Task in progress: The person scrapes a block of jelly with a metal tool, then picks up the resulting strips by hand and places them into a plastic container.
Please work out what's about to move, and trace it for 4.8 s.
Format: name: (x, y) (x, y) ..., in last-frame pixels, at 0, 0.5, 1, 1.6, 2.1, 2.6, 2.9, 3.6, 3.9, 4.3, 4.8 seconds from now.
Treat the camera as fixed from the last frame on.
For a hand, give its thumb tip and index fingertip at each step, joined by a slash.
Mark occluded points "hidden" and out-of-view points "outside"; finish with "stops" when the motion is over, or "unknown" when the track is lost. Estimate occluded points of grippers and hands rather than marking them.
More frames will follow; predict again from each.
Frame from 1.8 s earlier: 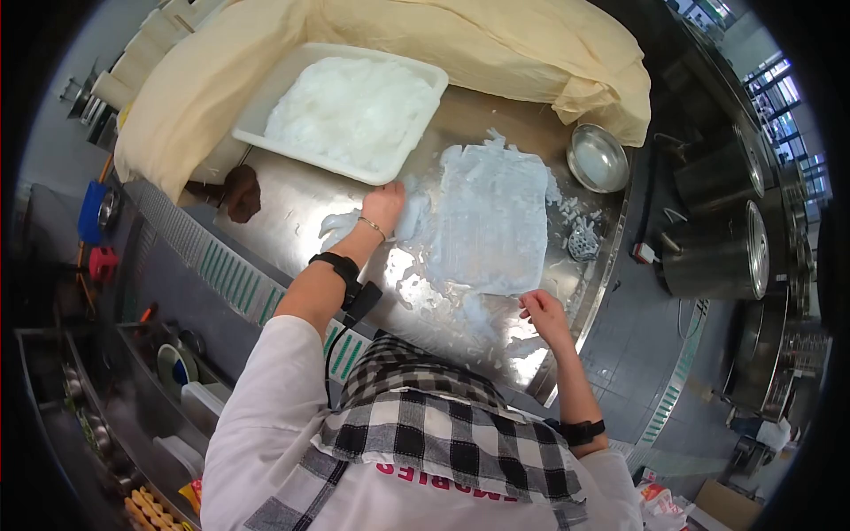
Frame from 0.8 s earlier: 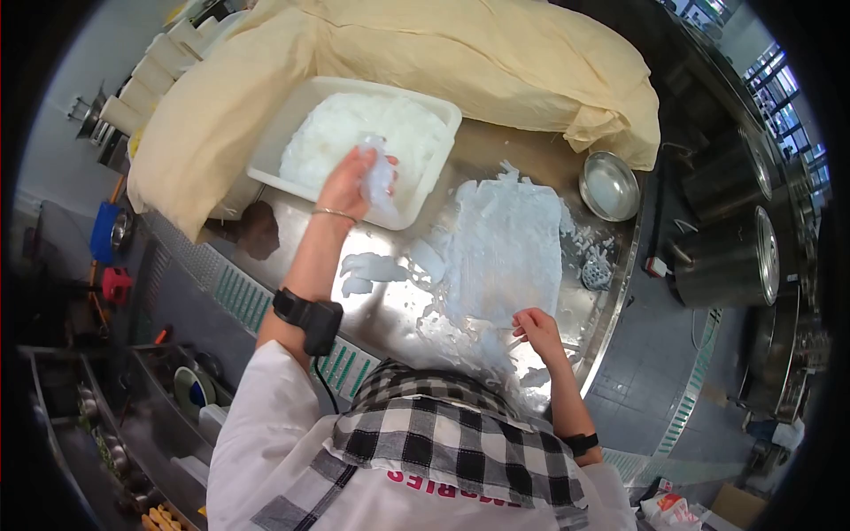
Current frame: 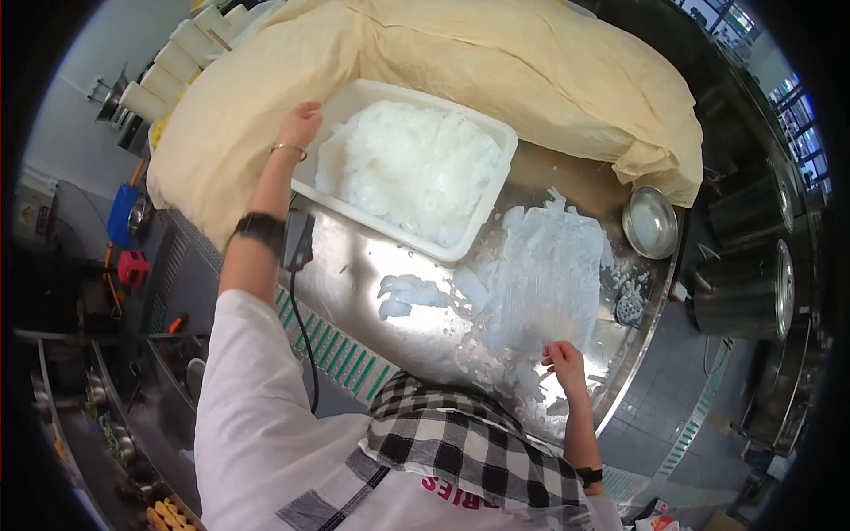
long translucent jelly strip: (416, 291) (431, 295) (431, 279) (486, 302) (484, 305) (486, 303) (486, 297) (495, 295) (502, 306) stops
thick oval jelly piece: (470, 287) (468, 282) (481, 288) hidden hidden hidden hidden hidden hidden (531, 328) (531, 328)
left hand: (321, 116)/(319, 107) (423, 311)/(429, 277) (426, 295)/(432, 287) (501, 269)/(509, 282) (504, 273)/(503, 274) (501, 266)/(497, 271) (498, 262)/(498, 268) (500, 256)/(504, 260) (514, 272)/(520, 277) (517, 285)/(520, 278) (510, 293)/(519, 276)
right hand: (552, 347)/(547, 350) (477, 291)/(481, 275) (479, 289)/(484, 269) (527, 282)/(516, 283) (513, 280)/(511, 293) (504, 286)/(502, 296) (509, 296)/(510, 305) (512, 296)/(516, 295) stops

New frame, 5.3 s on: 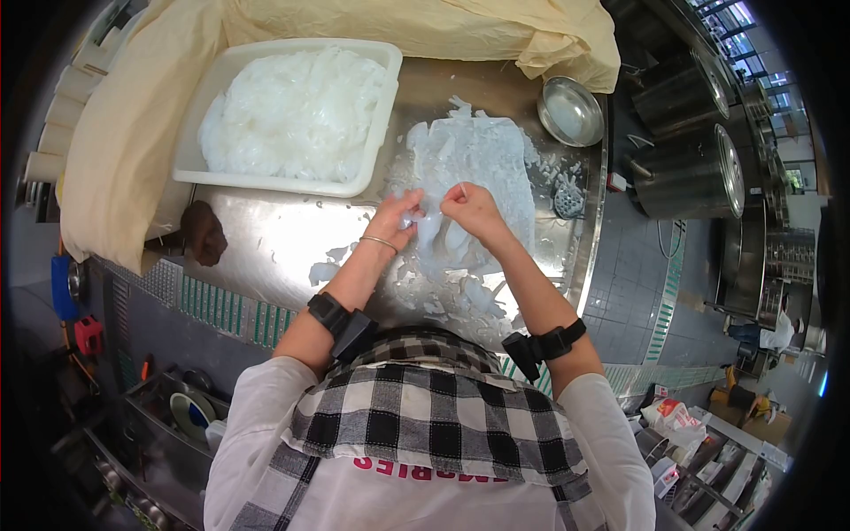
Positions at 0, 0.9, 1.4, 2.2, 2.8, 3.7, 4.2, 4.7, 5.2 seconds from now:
long translucent jelly strip: (421, 223) (421, 219) (226, 142) hidden hidden hidden hidden hidden hidden
thick oval jelly piece: (456, 238) (456, 238) (457, 228) (460, 214) (451, 228) (428, 211) (440, 211) (452, 224) (452, 228)
left hand: (417, 194)/(418, 192) (435, 216)/(432, 207) (225, 115)/(226, 115) (467, 220)/(458, 202) (447, 194)/(450, 199) (405, 169)/(427, 194) (406, 169)/(425, 182) (434, 180)/(451, 203) (440, 187)/(452, 215)
right hand: (444, 206)/(447, 206) (458, 195)/(461, 193) (480, 197)/(486, 193) (515, 147)/(521, 152) (468, 218)/(471, 217) (553, 181)/(557, 168) (443, 223)/(448, 221) (456, 226)/(453, 230) (467, 225)/(466, 224)

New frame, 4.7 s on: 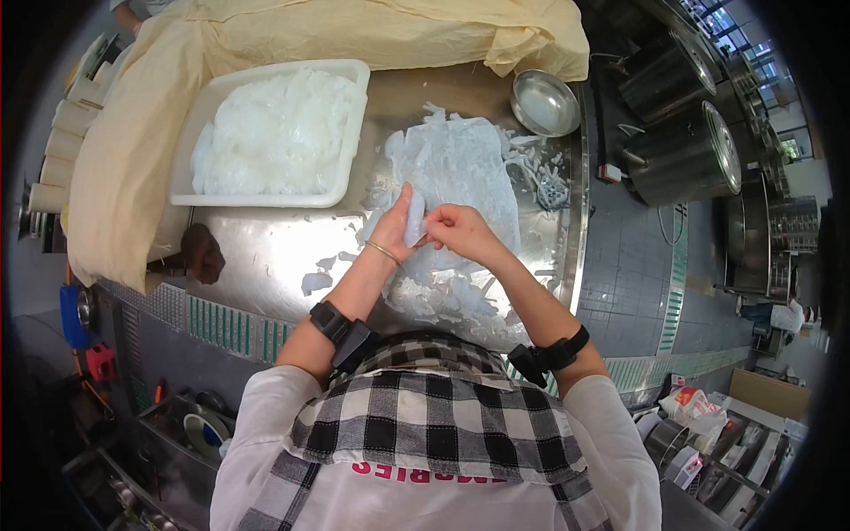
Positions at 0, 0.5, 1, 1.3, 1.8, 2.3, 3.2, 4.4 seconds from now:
thick oval jelly piece: (414, 219) (415, 223) (415, 231) (423, 223) (386, 237) (253, 202) (220, 167) (226, 177)
left hand: (406, 183)/(425, 203) (413, 190)/(426, 215) (413, 200)/(434, 221) (419, 219)/(421, 214) (386, 222)/(389, 228) (225, 179)/(251, 182) (209, 135)/(208, 133) (208, 146)/(206, 142)
right hand: (429, 225)/(427, 229) (440, 223)/(440, 222) (511, 178)/(515, 177) (445, 214)/(442, 205) (391, 230)/(388, 220) (258, 185)/(259, 181) (218, 157)/(219, 157) (221, 168)/(223, 169)

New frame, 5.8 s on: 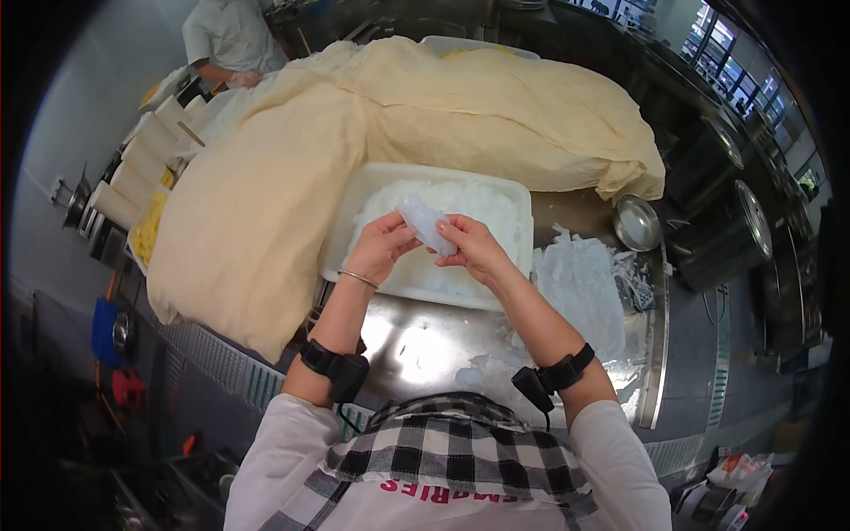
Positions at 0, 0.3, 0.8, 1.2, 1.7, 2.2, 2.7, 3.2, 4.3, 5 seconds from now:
thick oval jelly piece: (428, 226) (413, 233) (395, 234) (408, 236) (379, 226) (376, 232) (369, 230) hidden hidden hidden
small rounded jelly piece: (469, 377) (469, 377) (469, 377) (469, 377) (469, 377) (469, 377) (469, 377) (469, 377) (489, 370) (534, 342)
irregular translucent jelly piece: hidden hidden hidden hidden hidden hidden hidden hidden (606, 376) (605, 348)
left hand: (412, 228)/(420, 215) (399, 225)/(406, 220) (386, 224)/(390, 224) (360, 213)/(366, 216) (348, 222)/(349, 222) (375, 231)/(369, 220) (367, 234)/(365, 215) (339, 200)/(342, 199) (486, 380)/(498, 370) (533, 318)/(544, 327)
right hand: (441, 223)/(434, 225) (425, 227)/(415, 221) (394, 232)/(399, 219) (415, 222)/(400, 220) (386, 216)/(376, 212) (382, 238)/(382, 216) (381, 236)/(377, 223) (383, 219)/(387, 211) (586, 389)/(601, 373) (590, 343)/(572, 339)

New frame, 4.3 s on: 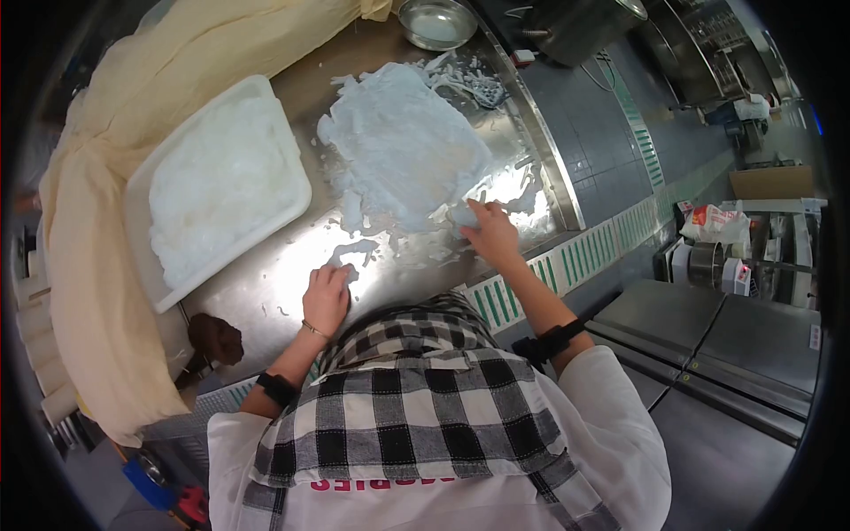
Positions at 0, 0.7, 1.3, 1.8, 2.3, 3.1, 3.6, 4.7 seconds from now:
small rounded jelly piece: (345, 273) (360, 221) (268, 234) hidden hidden hidden hidden hidden
irregular translucent jelly piece: (464, 215) (405, 198) (361, 183) (362, 189) (370, 195) (369, 197) (296, 168) (304, 177)
left hand: (345, 289)/(347, 272) (333, 202)/(355, 200) (248, 211)/(261, 201) (116, 224)/(122, 219) (144, 220)/(142, 208) (154, 202)/(156, 202) (265, 201)/(248, 184) (282, 190)/(295, 180)
right hand: (466, 229)/(474, 202) (415, 188)/(392, 196) (365, 172)/(349, 176) (363, 176)/(354, 185) (373, 182)/(362, 189) (371, 184)/(361, 193) (301, 160)/(291, 167) (313, 166)/(305, 167)

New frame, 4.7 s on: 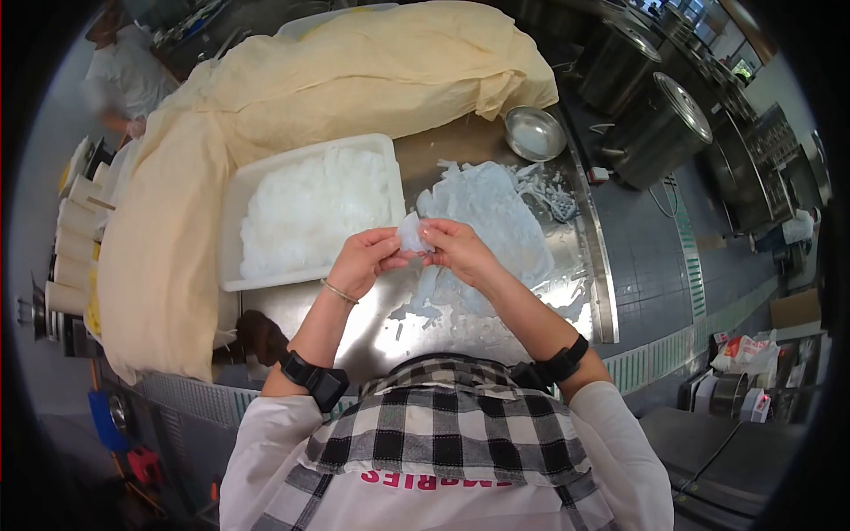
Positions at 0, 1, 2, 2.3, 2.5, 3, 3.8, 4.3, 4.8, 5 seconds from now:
irregular translucent jelly piece: (413, 235) (414, 238) (417, 251) (416, 252) (424, 251) hidden hidden hidden hidden hidden
thin ragged jelly scrap: (571, 311) (571, 311) (571, 311) (571, 311) (571, 311) (571, 308) (571, 306) (558, 299) (560, 207) (560, 203)
left hand: (395, 239)/(405, 235) (407, 244)/(407, 242) (404, 248)/(407, 250) (391, 251)/(395, 255) (360, 256)/(364, 262) (349, 281)/(354, 279) (394, 301)/(399, 296) (397, 302)/(399, 301) (394, 313)/(394, 315) (401, 311)/(400, 313)
right hand: (424, 230)/(414, 228) (419, 239)/(414, 228) (421, 237)/(408, 248) (425, 239)/(412, 247) (429, 236)/(415, 245) (318, 143)/(314, 155) (574, 304)/(586, 299) (572, 296)/(581, 287) (564, 201)/(566, 203) (594, 202)/(586, 204)

